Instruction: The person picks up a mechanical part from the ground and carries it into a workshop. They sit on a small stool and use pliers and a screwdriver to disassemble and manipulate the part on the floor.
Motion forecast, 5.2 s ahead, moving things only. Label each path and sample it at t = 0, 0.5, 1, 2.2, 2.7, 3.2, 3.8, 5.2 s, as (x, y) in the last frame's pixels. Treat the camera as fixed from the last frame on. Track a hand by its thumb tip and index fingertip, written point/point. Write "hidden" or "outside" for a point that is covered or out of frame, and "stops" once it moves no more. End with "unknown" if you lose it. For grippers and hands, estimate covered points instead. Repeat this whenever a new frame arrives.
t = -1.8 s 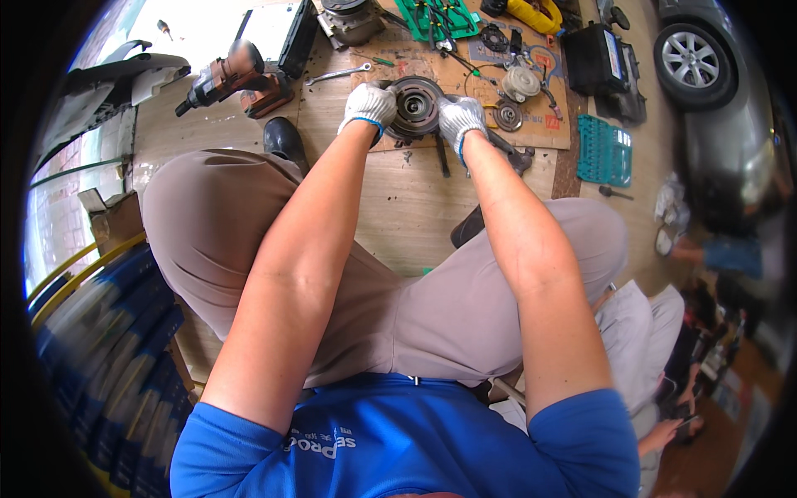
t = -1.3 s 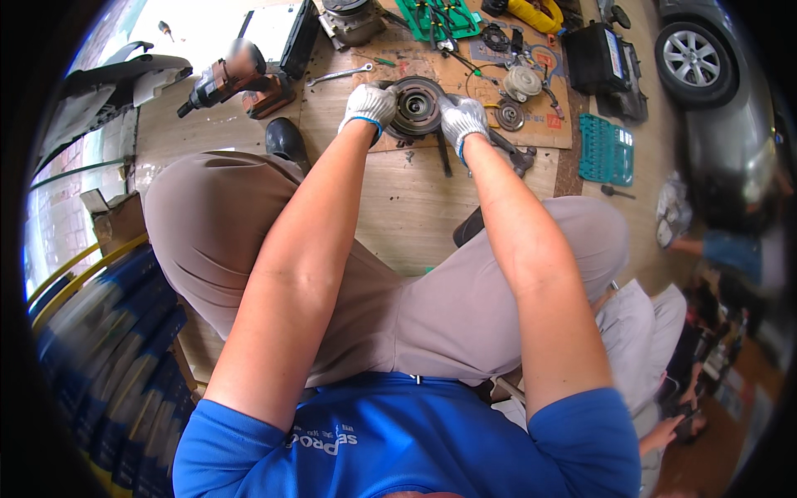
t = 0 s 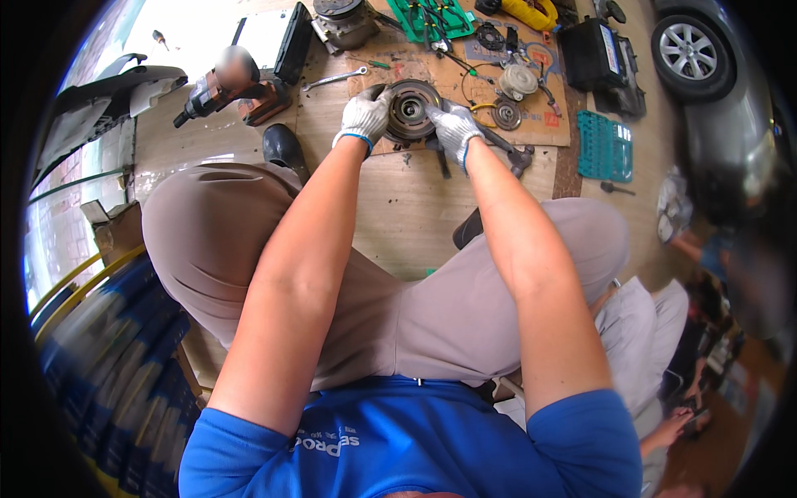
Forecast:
left hand: (391, 90)/(385, 89) (394, 104)/(387, 109) (390, 93)/(379, 111) (384, 129)/(414, 124) (387, 114)/(419, 108) (387, 113)/(421, 105) (383, 114)/(418, 113) (370, 74)/(378, 83)
right hand: (424, 107)/(424, 107) (418, 121)/(421, 124) (427, 106)/(423, 119) (394, 142)/(413, 70) (391, 124)/(411, 74) (391, 122)/(406, 72) (387, 112)/(414, 71) (428, 113)/(431, 119)

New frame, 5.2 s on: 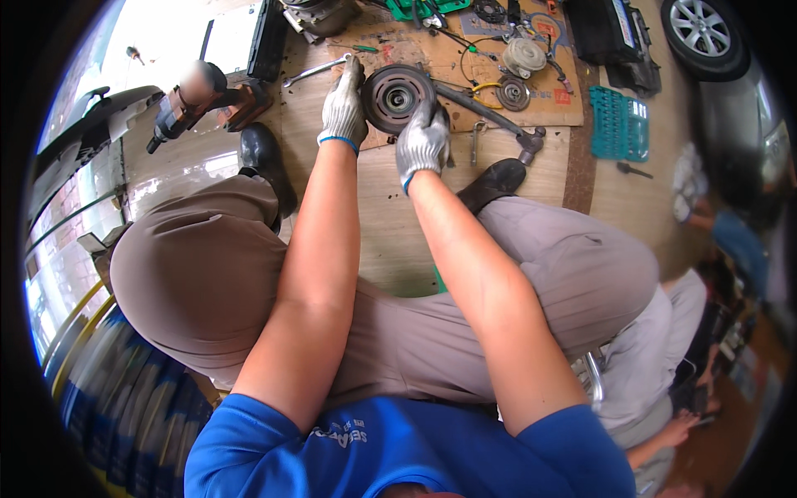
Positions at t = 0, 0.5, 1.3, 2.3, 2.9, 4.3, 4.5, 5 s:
left hand: (355, 61)/(367, 69) (383, 74)/(383, 76) (376, 74)/(372, 80) (376, 76)/(370, 78) (374, 75)/(369, 81) (367, 80)/(366, 67) (371, 86)/(369, 70) (349, 91)/(353, 68)
right hand: (425, 100)/(430, 105) (429, 71)/(428, 73) (417, 70)/(415, 79) (415, 73)/(413, 76) (414, 74)/(414, 78) (392, 66)/(396, 72) (395, 69)/(401, 77) (445, 107)/(442, 116)

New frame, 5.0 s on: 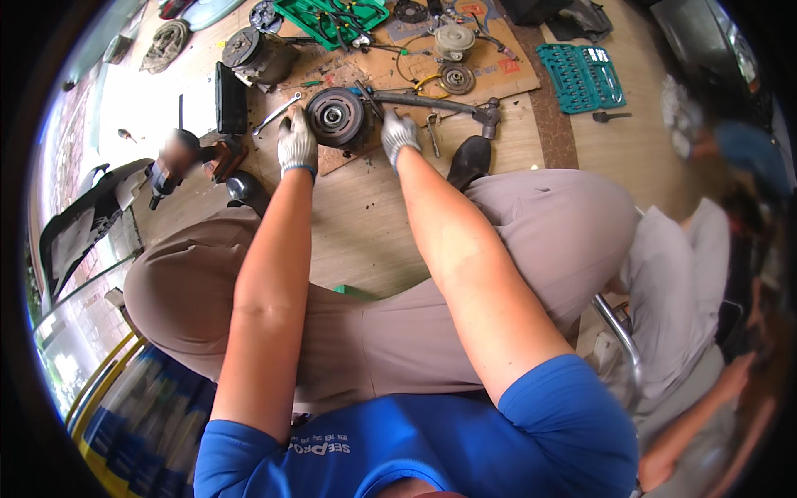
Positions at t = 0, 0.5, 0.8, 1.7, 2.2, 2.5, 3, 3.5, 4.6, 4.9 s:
left hand: (312, 121)/(310, 101) (348, 143)/(366, 155) (349, 117)/(340, 106) (246, 75)/(253, 52) (231, 88)/(244, 57) (237, 80)/(250, 52) (236, 72)/(244, 47) (221, 56)/(212, 67) (172, 49)/(179, 62) (170, 54)/(174, 71)
right hand: (400, 112)/(404, 122) (353, 178)/(358, 180) (378, 177)/(387, 171) (472, 111)/(487, 115) (458, 82)/(477, 80) (460, 77)/(477, 79) (464, 76)/(485, 75) (348, 126)/(361, 99) (364, 122)/(376, 88) (355, 117)/(365, 81)

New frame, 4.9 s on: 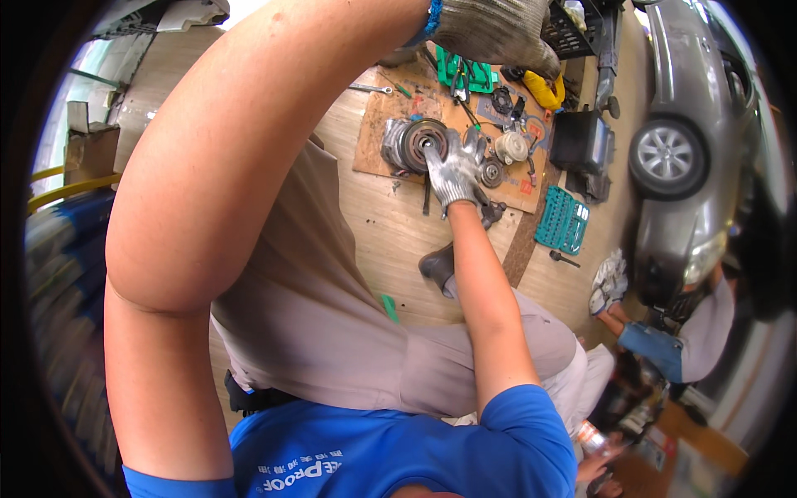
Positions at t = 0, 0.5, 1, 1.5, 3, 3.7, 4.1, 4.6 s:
left hand: (545, 64)/(493, 41) (548, 65)/(495, 40) (544, 70)/(500, 45) (492, 133)/(495, 107) (460, 23)/(462, 0) (420, 48)/(450, 22) (418, 65)/(444, 33) (435, 75)/(454, 40)
right hand: (430, 153)/(455, 133) (440, 139)/(470, 135) (429, 134)/(460, 130) (457, 142)/(456, 136) (470, 115)/(471, 125) (440, 91)/(467, 85) (445, 96)/(469, 86) (440, 99)/(466, 86)

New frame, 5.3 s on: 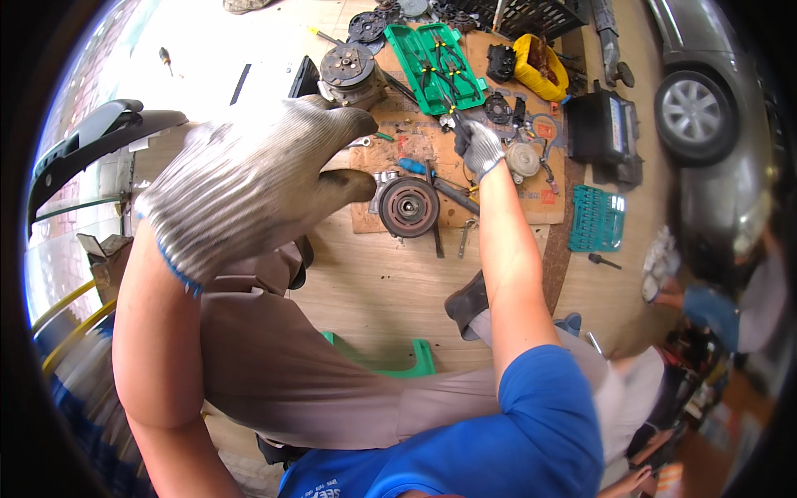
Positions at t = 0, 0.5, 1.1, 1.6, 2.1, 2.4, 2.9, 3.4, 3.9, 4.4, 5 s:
black-handled snap ring pliers: (460, 127) (484, 173) (500, 204) (449, 203) (434, 183) (438, 185) (428, 177) stops
left hand: (344, 182)/(349, 128) (448, 170)/(448, 132) (481, 213)/(471, 195) (449, 219)/(451, 206) (421, 163)/(423, 160) (424, 177)/(416, 175) (421, 157)/(425, 152) (425, 163)/(428, 157) (427, 161)/(431, 152) (427, 160)/(433, 150) (422, 152)/(423, 145)
right hand: (467, 123)/(457, 120) (523, 187)/(494, 170) (515, 228)/(520, 184) (456, 182)/(452, 176) (446, 164)/(450, 146) (454, 154)/(450, 156) (435, 165)/(445, 143) (437, 165)/(445, 141) (434, 167)/(446, 140) (434, 169)/(448, 140) (436, 171)/(456, 146)

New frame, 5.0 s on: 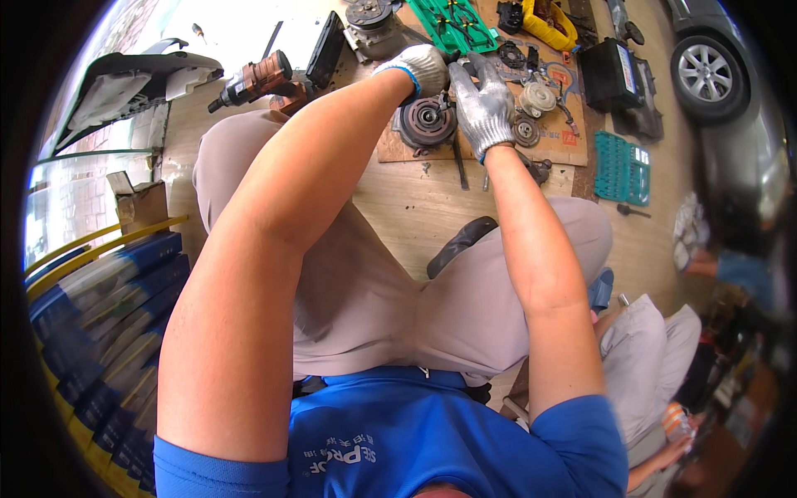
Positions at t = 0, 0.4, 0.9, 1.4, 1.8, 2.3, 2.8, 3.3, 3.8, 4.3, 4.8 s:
black-handled snap ring pliers: (446, 87) (450, 86) (452, 83) (450, 83) (447, 82) (446, 74) (460, 90) (466, 101) (466, 100) (477, 102) (476, 103)
left hand: (442, 72)/(444, 68) (450, 73)/(449, 68) (453, 73)/(451, 58) (450, 69)/(454, 58) (447, 68)/(449, 59) (448, 75)/(448, 64) (466, 77)/(465, 70) (440, 100)/(426, 91) (425, 109)/(416, 101) (427, 111)/(424, 103) (432, 111)/(425, 103)
right hand: (451, 68)/(470, 56) (461, 68)/(469, 51) (458, 61)/(466, 42) (456, 64)/(463, 44) (452, 68)/(456, 46) (440, 83)/(463, 55) (459, 94)/(475, 51) (464, 95)/(497, 57) (466, 101)/(500, 61) (476, 93)/(495, 66) (481, 94)/(500, 75)

